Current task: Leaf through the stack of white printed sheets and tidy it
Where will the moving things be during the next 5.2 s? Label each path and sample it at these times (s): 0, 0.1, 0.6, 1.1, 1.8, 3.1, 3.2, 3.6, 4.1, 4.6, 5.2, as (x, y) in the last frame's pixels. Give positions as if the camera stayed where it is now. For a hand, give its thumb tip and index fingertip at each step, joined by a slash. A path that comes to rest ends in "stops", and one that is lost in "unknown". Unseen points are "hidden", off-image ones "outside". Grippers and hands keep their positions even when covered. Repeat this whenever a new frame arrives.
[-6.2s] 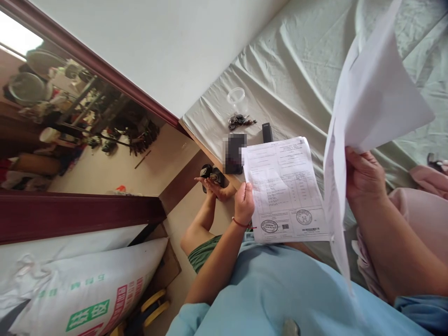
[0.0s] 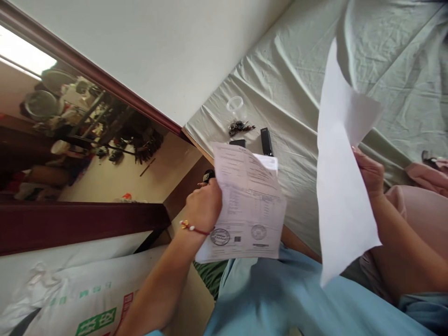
stack of white printed sheets: (245, 205) (236, 206) (203, 220) (250, 180) (284, 189) (293, 191) (292, 192) (286, 194) (289, 195) (292, 201) (296, 201)
blank white sheet: (344, 168) (343, 169) (331, 170) (304, 180) (291, 186) (294, 188) (293, 190) (287, 193) (288, 194) (292, 200) (296, 200)
left hand: (213, 191)/(214, 189) (201, 194)/(203, 195) (177, 187)/(168, 207) (242, 162)/(237, 176) (254, 176)/(253, 182) (256, 182)/(255, 191) (255, 182)/(255, 191) (252, 183)/(255, 192) (256, 188)/(257, 197) (259, 191)/(260, 200) (263, 193)/(265, 193)
right hand: (348, 147)/(342, 144) (347, 147)/(341, 144) (345, 149)/(339, 146) (329, 155)/(327, 154) (314, 161)/(323, 175) (319, 159)/(321, 167) (316, 163)/(318, 168) (308, 167)/(314, 177) (309, 160)/(302, 142) (283, 151)/(277, 151) (285, 153)/(277, 152)

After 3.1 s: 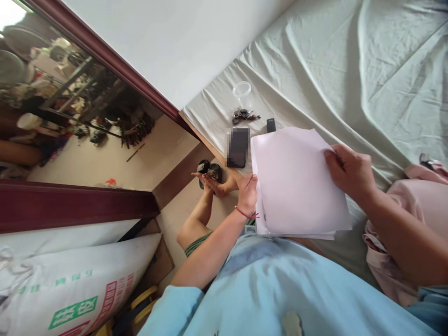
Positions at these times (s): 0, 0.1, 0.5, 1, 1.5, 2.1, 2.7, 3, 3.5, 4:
stack of white printed sheets: (298, 184) (296, 185) (290, 187) (293, 187) (297, 193) (299, 194) (302, 192) (302, 194) stops
blank white sheet: (299, 181) (297, 182) (291, 186) (293, 187) (297, 192) (299, 193) (302, 192) (302, 193) stops
left hand: (260, 172)/(258, 182) (259, 172)/(258, 182) (256, 174)/(257, 183) (261, 178)/(259, 188) (264, 182)/(262, 191) (267, 184)/(268, 185) (270, 182)/(273, 179) (270, 180)/(273, 177) (267, 179)/(269, 179) (268, 171)/(268, 178)
right hand: (327, 153)/(327, 162) (323, 157)/(324, 163) (315, 161)/(320, 171) (316, 154)/(311, 136) (293, 142)/(284, 143) (293, 145)/(284, 145) (290, 141)/(278, 142) (290, 144)/(279, 145) (284, 145)/(285, 153) (282, 145)/(279, 148)

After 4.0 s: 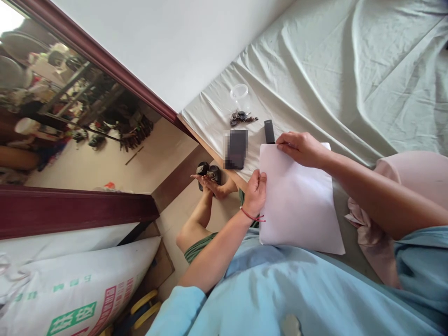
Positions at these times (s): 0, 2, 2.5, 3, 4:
stack of white printed sheets: (298, 196) (308, 187) (289, 194) (266, 179) (277, 176)
blank white sheet: (298, 195) (308, 186) (289, 193) (266, 178) (277, 176)
right hand: (279, 146)/(276, 149) (284, 147)/(266, 144) (297, 134)/(291, 133) (293, 173)/(292, 173) (301, 171)/(306, 170)

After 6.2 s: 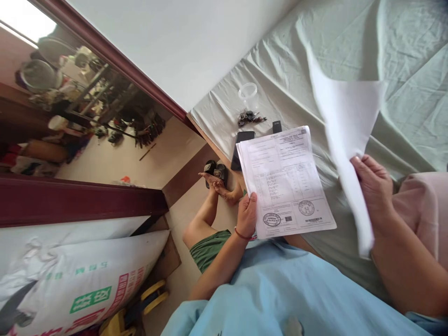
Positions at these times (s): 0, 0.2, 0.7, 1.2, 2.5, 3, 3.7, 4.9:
stack of white printed sheets: (285, 183) (284, 189) (288, 183) (290, 181) (320, 133) (305, 139) (291, 179) (302, 192)
blank white sheet: (346, 140) (301, 169) (290, 179) (292, 175) (320, 130) (305, 137) (291, 178) (302, 191)
left hand: (255, 192)/(261, 188) (255, 192)/(261, 189) (253, 194)/(260, 188) (262, 198)/(263, 189) (261, 172)/(267, 161) (265, 167)/(271, 167) (259, 189)/(261, 197) (267, 218)/(266, 229)
right hand: (351, 159)/(343, 163) (333, 164)/(335, 172) (318, 174)/(320, 168) (323, 169)/(330, 155) (339, 166)/(349, 159) (335, 155)/(329, 163) (322, 172)/(319, 179) unknown

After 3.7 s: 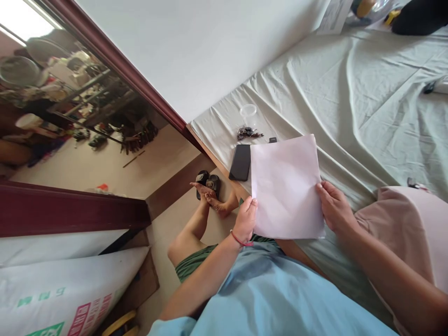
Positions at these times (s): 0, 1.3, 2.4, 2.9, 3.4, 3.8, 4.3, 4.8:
stack of white printed sheets: (287, 189) (297, 201) (291, 195) (288, 197) (289, 189) (290, 183) (302, 178) (316, 172)
blank white sheet: (287, 188) (297, 200) (299, 223) (301, 243) (304, 242) (300, 219) (305, 240) (312, 231)
left hand: (257, 197)/(259, 205) (265, 225)/(263, 238) (262, 229)/(264, 244) (264, 233)/(263, 237) unknown

